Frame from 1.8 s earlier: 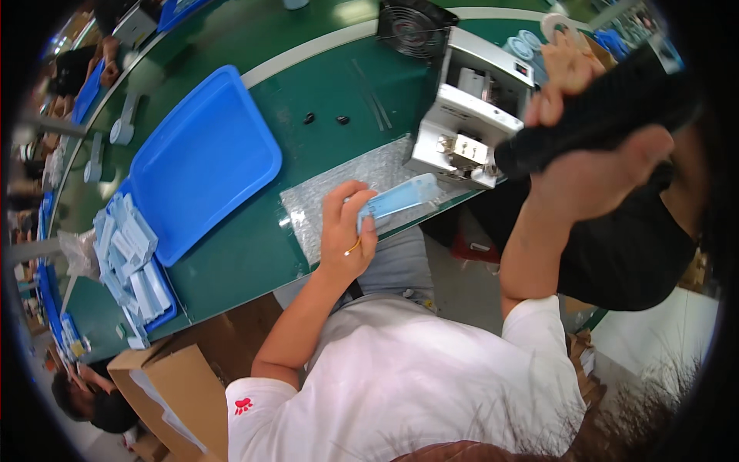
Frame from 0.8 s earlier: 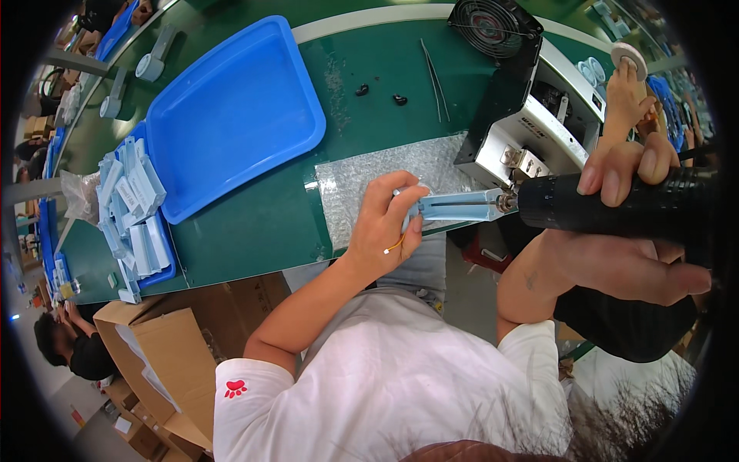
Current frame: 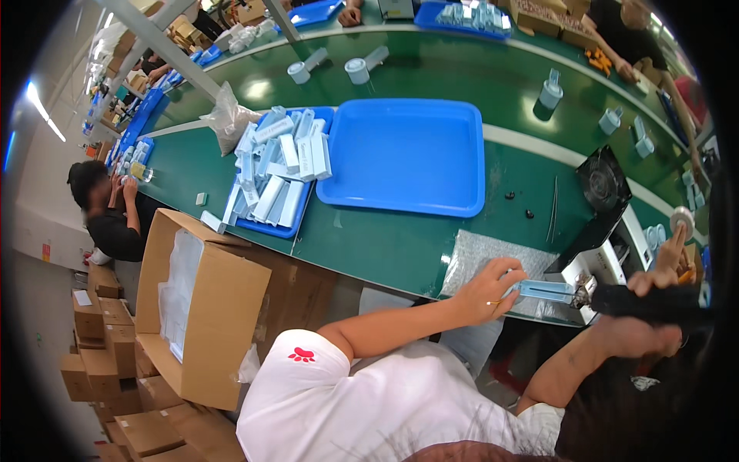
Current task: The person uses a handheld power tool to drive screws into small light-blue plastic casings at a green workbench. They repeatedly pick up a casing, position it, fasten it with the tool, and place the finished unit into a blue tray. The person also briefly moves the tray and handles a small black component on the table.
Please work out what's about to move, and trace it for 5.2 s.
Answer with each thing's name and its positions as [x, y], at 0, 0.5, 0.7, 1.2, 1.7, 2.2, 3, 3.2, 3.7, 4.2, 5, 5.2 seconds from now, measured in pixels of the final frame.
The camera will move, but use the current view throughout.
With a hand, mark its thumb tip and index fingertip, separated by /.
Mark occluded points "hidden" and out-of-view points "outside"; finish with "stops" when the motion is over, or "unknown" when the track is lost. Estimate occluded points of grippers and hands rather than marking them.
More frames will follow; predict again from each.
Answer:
black electric screwdriver: [647, 304] [673, 279] [671, 270] [659, 292] [663, 296] [686, 295] [649, 285] [643, 279] [636, 284] [664, 310] [645, 325] [647, 295]
light-blue plastic casing: [538, 291] [511, 119] [464, 48] [470, 61] stops
light-blue plastic casing: [364, 66] [364, 66] [364, 66] [364, 66] [427, 76] [528, 269] [533, 281] [534, 282] [531, 280] [530, 271] [536, 283] [535, 285]
left hand: [513, 293]/[525, 277] [491, 118]/[491, 115] [461, 50]/[452, 51] [399, 74]/[381, 51] [422, 83]/[415, 86] [507, 264]/[513, 256] [508, 280]/[518, 271] [509, 282]/[519, 271] [506, 280]/[518, 270] [507, 275]/[516, 266] [509, 280]/[520, 272] [509, 281]/[521, 272]
right hand: [678, 348]/[672, 282] [691, 313]/[676, 250] [688, 304]/[667, 252] [677, 314]/[662, 269] [674, 327]/[664, 273] unknown

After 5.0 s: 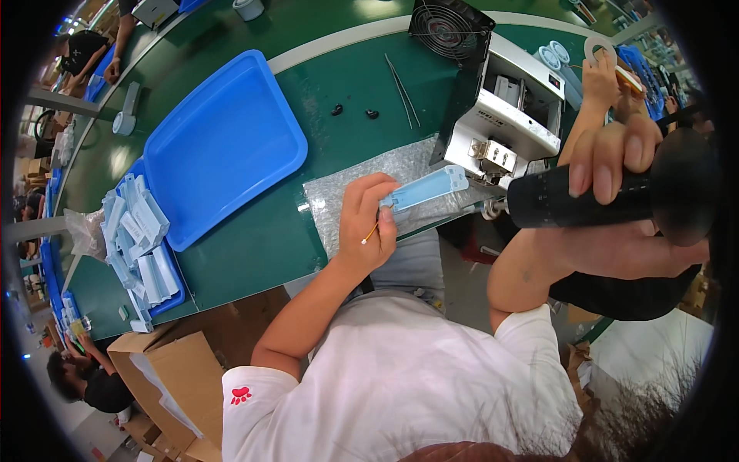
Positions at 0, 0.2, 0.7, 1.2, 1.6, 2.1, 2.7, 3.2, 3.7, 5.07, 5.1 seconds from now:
black electric screwdriver: [606, 193] [588, 148] [609, 135] [604, 121] [598, 120] [602, 122] [589, 157] [650, 135] [620, 186] [581, 163] [580, 163]
light-blue plastic casing: [421, 189] [421, 191] [406, 197] [395, 198] [395, 197] [397, 197] [423, 200] [417, 188] [422, 192] [429, 199] [427, 199]
right hand: [699, 270]/[671, 121] [692, 227]/[626, 79] [650, 204]/[567, 70] [624, 200]/[549, 88] [622, 204]/[555, 92] [628, 197]/[560, 88] [652, 230]/[594, 106] unknown

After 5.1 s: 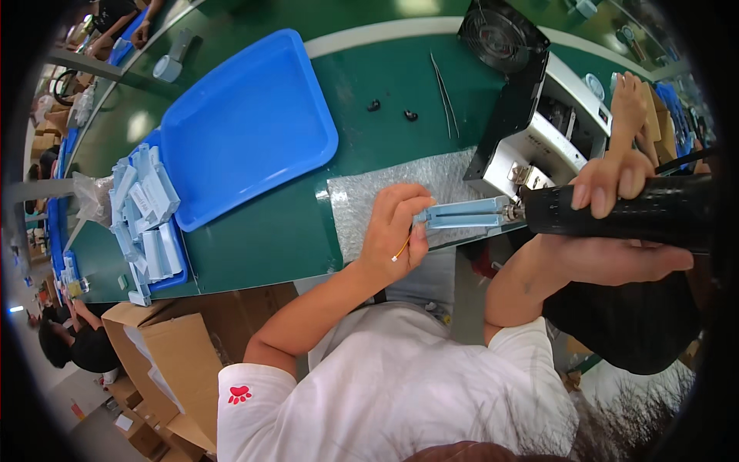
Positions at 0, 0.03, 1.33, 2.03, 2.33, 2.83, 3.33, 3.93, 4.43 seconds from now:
black electric screwdriver: [624, 210] [623, 210] [627, 104] [703, 154] hidden [707, 200] [665, 212] [625, 173] [622, 173]
light-blue plastic casing: [460, 215] [458, 214] outside stops
light-blue plastic casing: [171, 61] [171, 61] [171, 61] [191, 51] [319, 149] [425, 183] [446, 195] [450, 205] [450, 210]
left hand: [423, 222]/[429, 201] [422, 221]/[429, 201] [245, 5]/outside [178, 56]/[192, 56] [284, 151]/[297, 149] [397, 195]/[403, 179] [412, 206]/[421, 188] [414, 213]/[423, 197] [417, 217]/[424, 201]
right hand: [684, 290]/[669, 144] [685, 290]/[669, 132] [646, 97]/[629, 79] unknown

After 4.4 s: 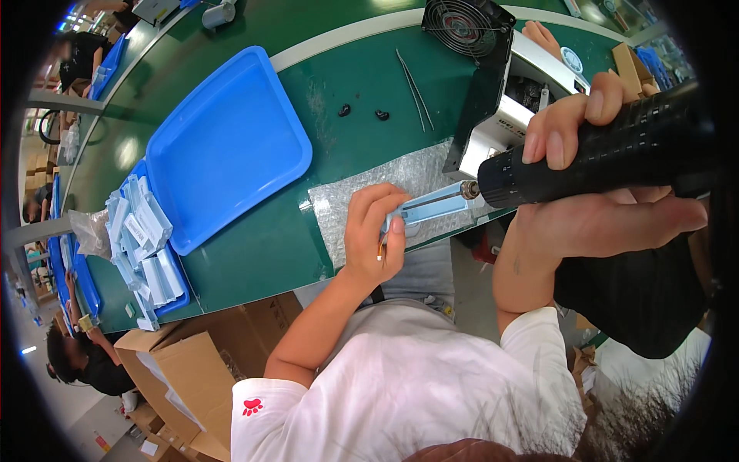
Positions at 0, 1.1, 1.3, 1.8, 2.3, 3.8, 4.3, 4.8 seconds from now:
black electric screwdriver: [595, 152] [683, 145] [673, 139] [616, 165] [598, 172] [652, 213] [618, 167] [608, 171]
light-blue plastic casing: [430, 207] [422, 191] [419, 194] [433, 198] [433, 204] [432, 201] [434, 206] [435, 207]

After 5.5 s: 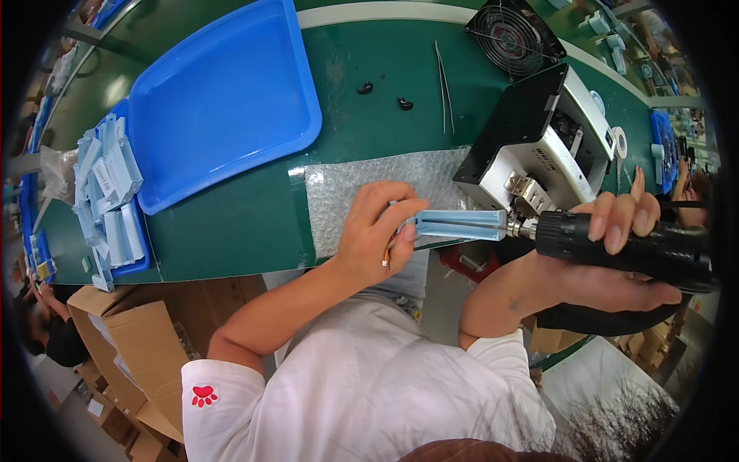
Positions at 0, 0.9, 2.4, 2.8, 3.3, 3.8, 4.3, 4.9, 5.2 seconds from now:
black electric screwdriver: [624, 245] [689, 190] [697, 155] stops
light-blue plastic casing: [455, 224] outside outside stops
small black earbud: [365, 88] [365, 88] hidden hidden hidden [362, 67] [378, 69] [356, 124] [349, 159]
empty blue plastic tray: [225, 104] [225, 104] [225, 104] [225, 104] [225, 104] [225, 104] [225, 104] [215, 91] [219, 85]
left hand: [408, 221]/[419, 202] outside unknown
right hand: [668, 318]/[670, 202] [686, 185]/[699, 155] [416, 161]/[327, 58] [324, 87]/[321, 91] [368, 85]/[365, 58] [356, 80]/[354, 64] [374, 75]/[375, 63] [357, 137]/[360, 125] [358, 148]/[357, 134]

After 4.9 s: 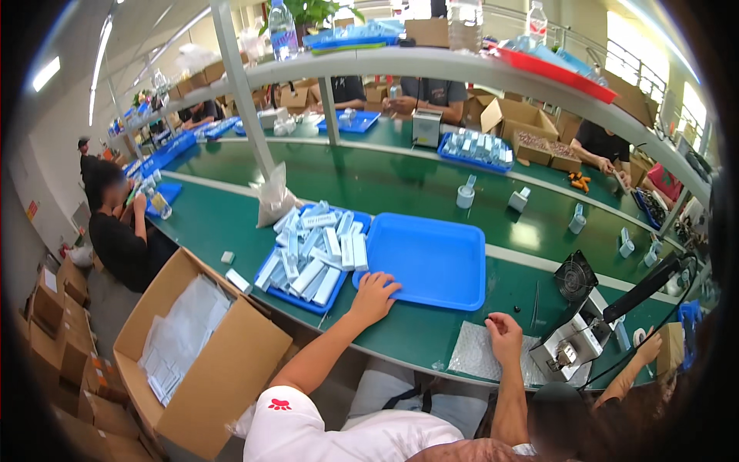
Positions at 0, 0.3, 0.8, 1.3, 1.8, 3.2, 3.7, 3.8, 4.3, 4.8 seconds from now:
small black earbud: [490, 316] [484, 331] [472, 362] [470, 333] [475, 289] hidden hidden hidden hidden hidden
left hand: [392, 301]/[400, 288] [384, 295]/[389, 289] [377, 287]/[380, 281] [445, 334]/[447, 322] [451, 288]/[447, 280] unknown
right hand: [489, 323]/[491, 317] [490, 326]/[492, 319] [464, 367]/[469, 360] [465, 341]/[477, 335] [490, 297]/[498, 289] [484, 290]/[483, 286] [480, 294]/[483, 283] [480, 295]/[482, 281] [480, 291]/[480, 280] [476, 289]/[476, 280]

